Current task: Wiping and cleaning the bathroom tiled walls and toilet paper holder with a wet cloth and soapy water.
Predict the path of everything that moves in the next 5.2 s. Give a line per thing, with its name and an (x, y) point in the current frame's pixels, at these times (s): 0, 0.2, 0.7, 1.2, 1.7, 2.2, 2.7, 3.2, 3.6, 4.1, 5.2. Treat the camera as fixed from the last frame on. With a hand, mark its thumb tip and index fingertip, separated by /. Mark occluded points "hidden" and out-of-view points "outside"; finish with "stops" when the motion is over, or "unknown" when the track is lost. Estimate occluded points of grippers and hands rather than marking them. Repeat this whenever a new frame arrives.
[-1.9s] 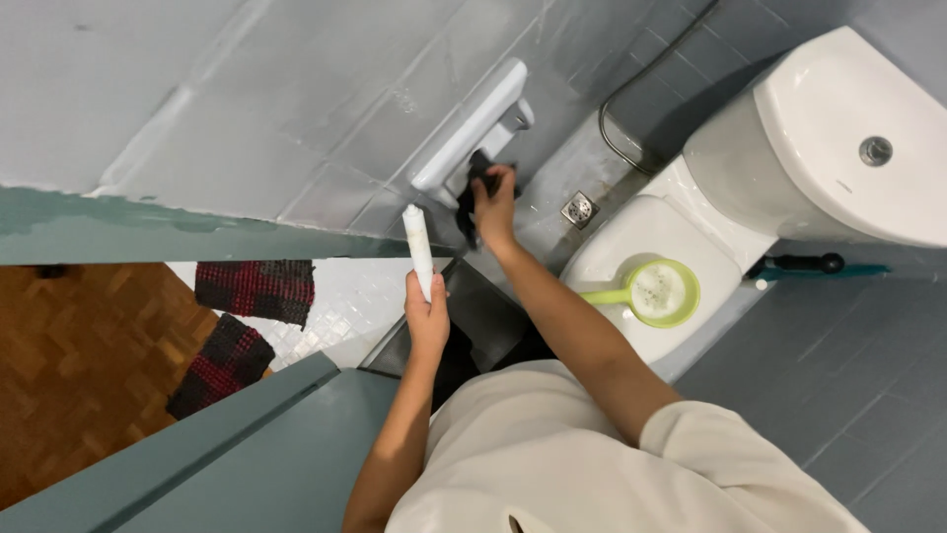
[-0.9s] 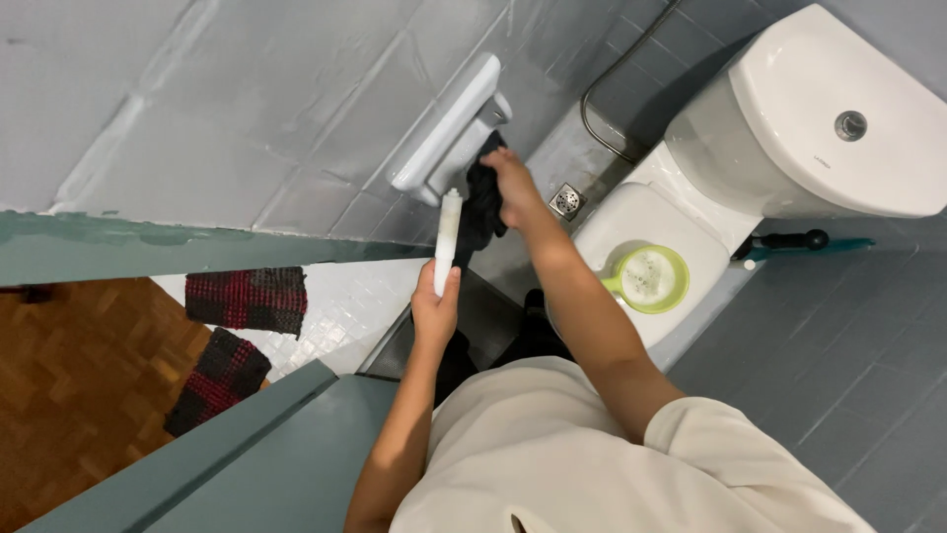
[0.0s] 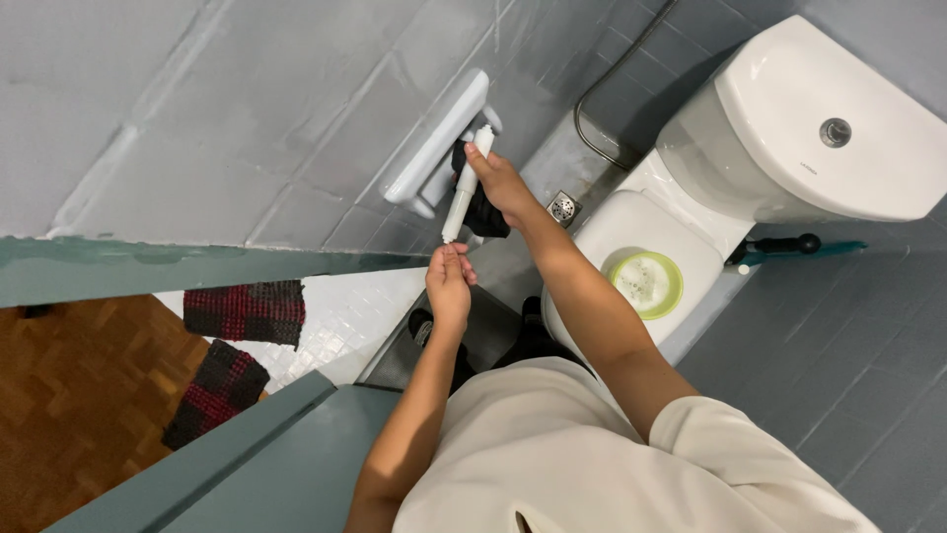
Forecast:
black cleaning cloth: (482, 204) (479, 212) (478, 202) (479, 234) (464, 215) (489, 205) (480, 205) (475, 227) (458, 222) (465, 195) (399, 253)
white toilet paper spindle: (468, 184) (464, 180) (465, 173) (467, 163) (462, 163) stops
left hand: (447, 248)/(466, 249) (443, 235)/(463, 233) (443, 219)/(459, 217) (448, 205)/(466, 220) (444, 215)/(464, 231) (481, 224)/(469, 218) (479, 223)/(481, 227) (432, 251)/(433, 255) (482, 259)/(477, 244) (463, 282)/(463, 268) (433, 306)/(432, 297)
right hand: (465, 144)/(461, 157) (469, 138)/(464, 155) (464, 162)/(461, 174) (446, 191)/(452, 198) (445, 183)/(449, 196) (499, 210)/(498, 171) (484, 249)/(484, 197) (536, 215)/(531, 221) (464, 230)/(467, 213) (483, 162)/(490, 148) (423, 219)/(425, 224)

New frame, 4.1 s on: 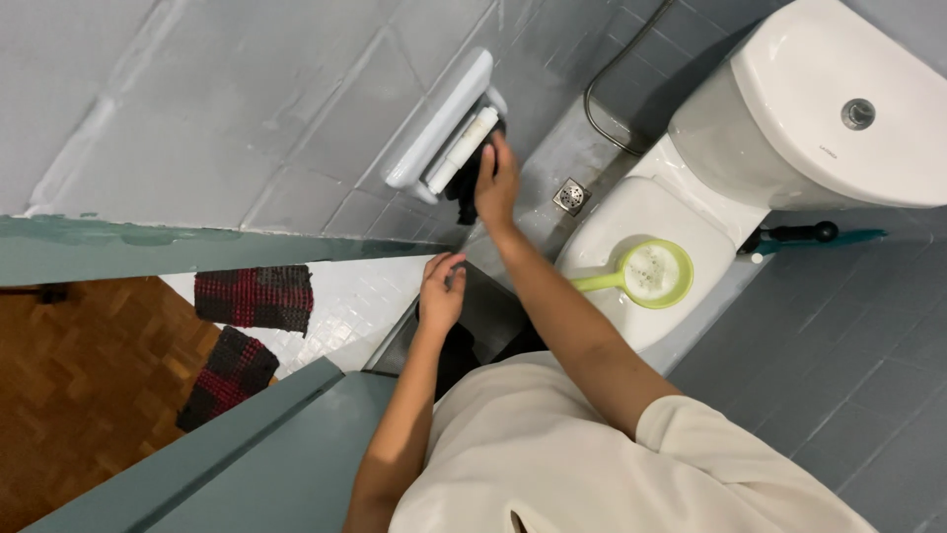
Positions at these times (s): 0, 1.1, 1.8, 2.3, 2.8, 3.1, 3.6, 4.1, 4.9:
black cleaning cloth: (466, 184) (401, 242) (391, 232) (450, 115) (457, 111) (509, 101) (524, 59) (533, 75) (570, 9)
left hand: (464, 272)/(465, 257) (435, 295)/(435, 286) (452, 290)/(450, 285) (444, 290)/(447, 279) (456, 257)/(461, 244) (464, 227)/(470, 210) (510, 148)/(523, 121) (525, 120)/(541, 99) (540, 111)/(550, 96)
right hand: (484, 150)/(492, 135) (424, 208)/(427, 213) (394, 241)/(406, 222) (455, 119)/(488, 73) (437, 148)/(454, 109) (513, 34)/(558, 10) (520, 66)/(559, 10) (542, 56)/(570, 52) (558, 7)/(584, 8)

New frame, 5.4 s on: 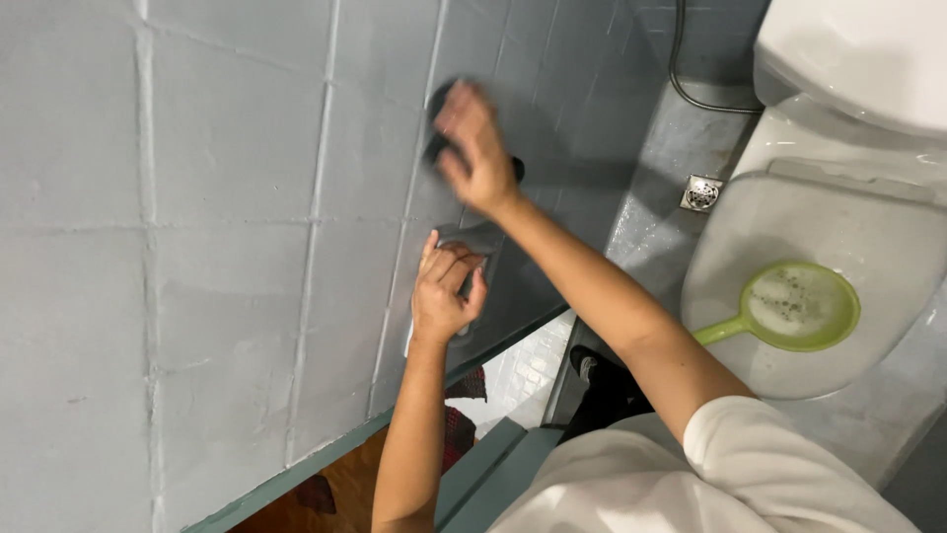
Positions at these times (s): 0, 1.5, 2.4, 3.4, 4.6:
black cleaning cloth: (448, 121) outside outside outside outside
left hand: (480, 265)/(482, 260) (482, 232)/(482, 234) (486, 195)/(494, 178) (510, 182)/(509, 161) (479, 153)/(488, 131)
right hand: (438, 154)/(432, 115) outside outside (289, 78)/outside outside

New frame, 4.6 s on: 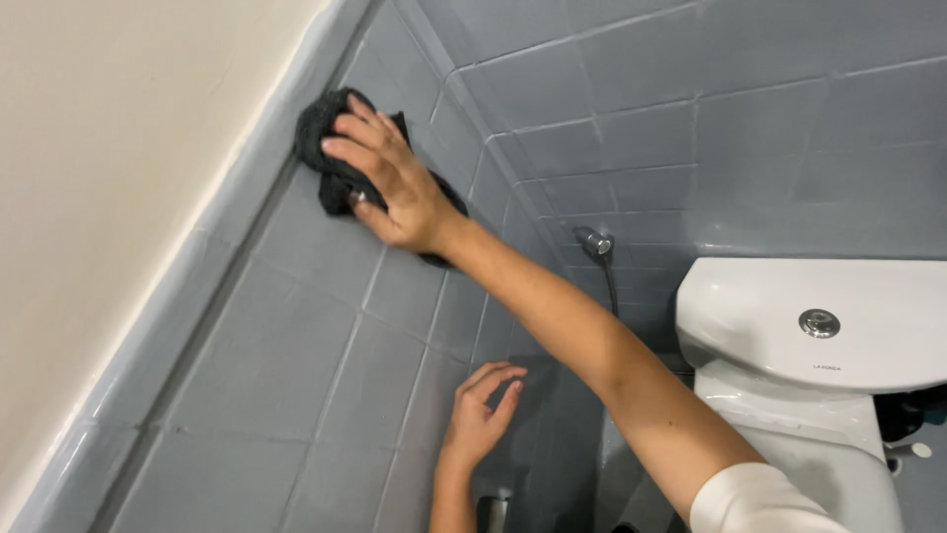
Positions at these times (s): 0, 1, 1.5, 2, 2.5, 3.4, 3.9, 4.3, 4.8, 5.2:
black cleaning cloth: (348, 155) (534, 376) (514, 348) (521, 368) (535, 389) (556, 345) (562, 379) (555, 259) (556, 393) (563, 291)
left hand: (516, 387)/(523, 372) (545, 407)/(546, 394) (540, 376)/(548, 349) (526, 383)/(531, 383) (539, 383)/(539, 375) (550, 353)/(556, 342) (565, 384)/(566, 374) (564, 269)/(561, 256) (560, 407)/(561, 396) (572, 313)/(567, 293)
right hand: (343, 187)/(325, 136) (529, 378)/(542, 350) (545, 373)/(532, 372) (606, 447)/(603, 443) (648, 449)/(645, 436) (644, 451)/(641, 441) (657, 447)/(653, 438) (665, 444)/(660, 434) stops

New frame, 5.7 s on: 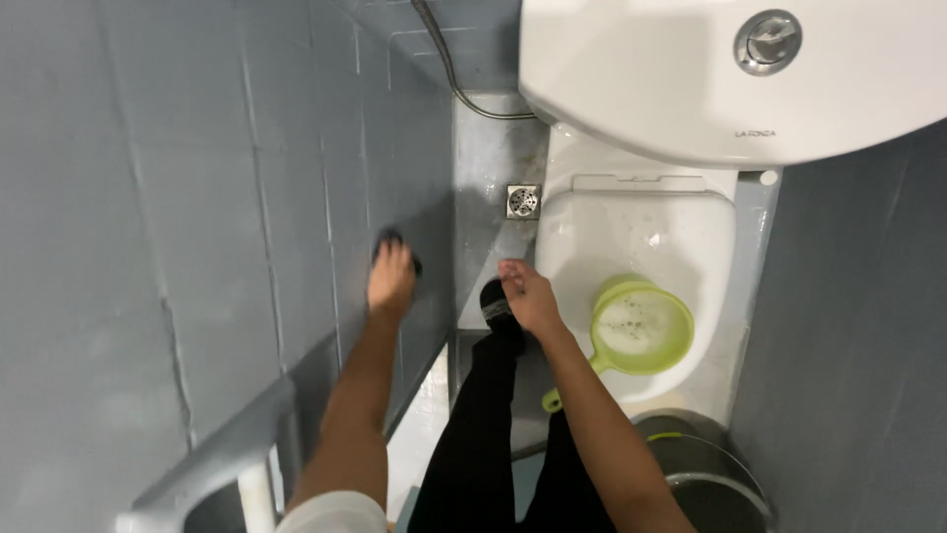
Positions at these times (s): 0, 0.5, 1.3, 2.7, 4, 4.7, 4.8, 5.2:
black cleaning cloth: (394, 249) (368, 228) (375, 207) (380, 47) (423, 208) (413, 212) (414, 243) (462, 283)
left hand: (407, 262)/(405, 248) (385, 241)/(380, 224) (395, 231)/(385, 209) (399, 69)/(390, 39) (434, 211)/(428, 205) (426, 212)/(419, 204) (428, 247)/(422, 244) (463, 270)/(447, 273)
right hand: (505, 279)/(502, 262) (520, 301)/(514, 286) (553, 272)/(540, 252) (519, 272)/(514, 256) (451, 237)/(457, 197) (473, 274)/(477, 248) (479, 278)/(481, 254) (536, 323)/(536, 299)

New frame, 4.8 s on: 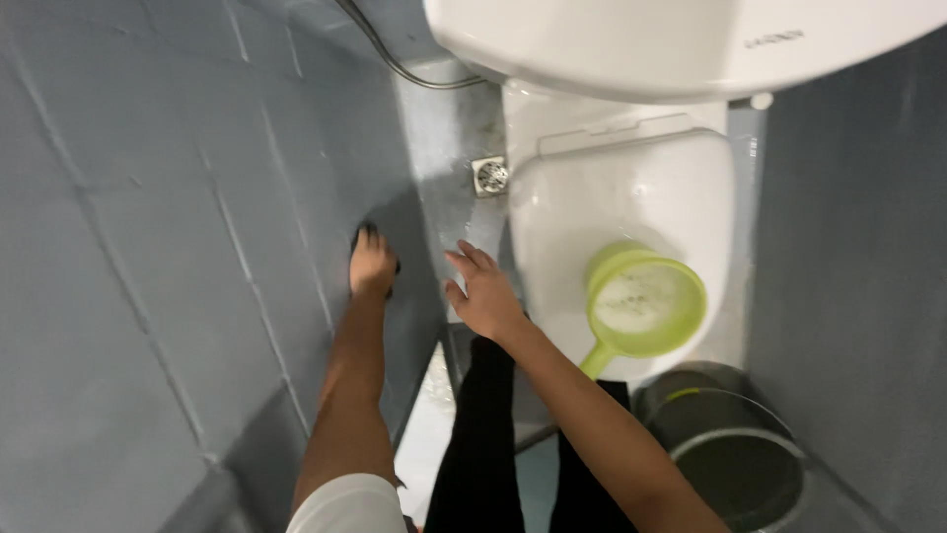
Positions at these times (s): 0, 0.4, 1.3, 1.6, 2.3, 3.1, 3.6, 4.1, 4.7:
black cleaning cloth: (374, 249) (433, 286) (638, 309) (627, 289) (613, 223) (634, 240) (629, 244) (630, 239) (625, 232)
green plastic water dipper: (645, 303) (645, 303) (641, 287) (637, 281) (621, 221) stops
left hand: (391, 251)/(384, 248) (431, 272)/(415, 277) (601, 319)/(590, 317) (590, 295)/(586, 300) (588, 262)/(571, 213) (639, 272)/(633, 239) (641, 214)/(614, 189) (633, 211)/(609, 218) (605, 204)/(613, 206)
right hand: (448, 280)/(445, 251) (520, 325)/(515, 297) (656, 290)/(656, 278) (619, 320)/(619, 269) (633, 253)/(628, 243) (643, 214)/(652, 199) (651, 202)/(626, 227) (643, 202)/(645, 199) (631, 227)/(625, 207)

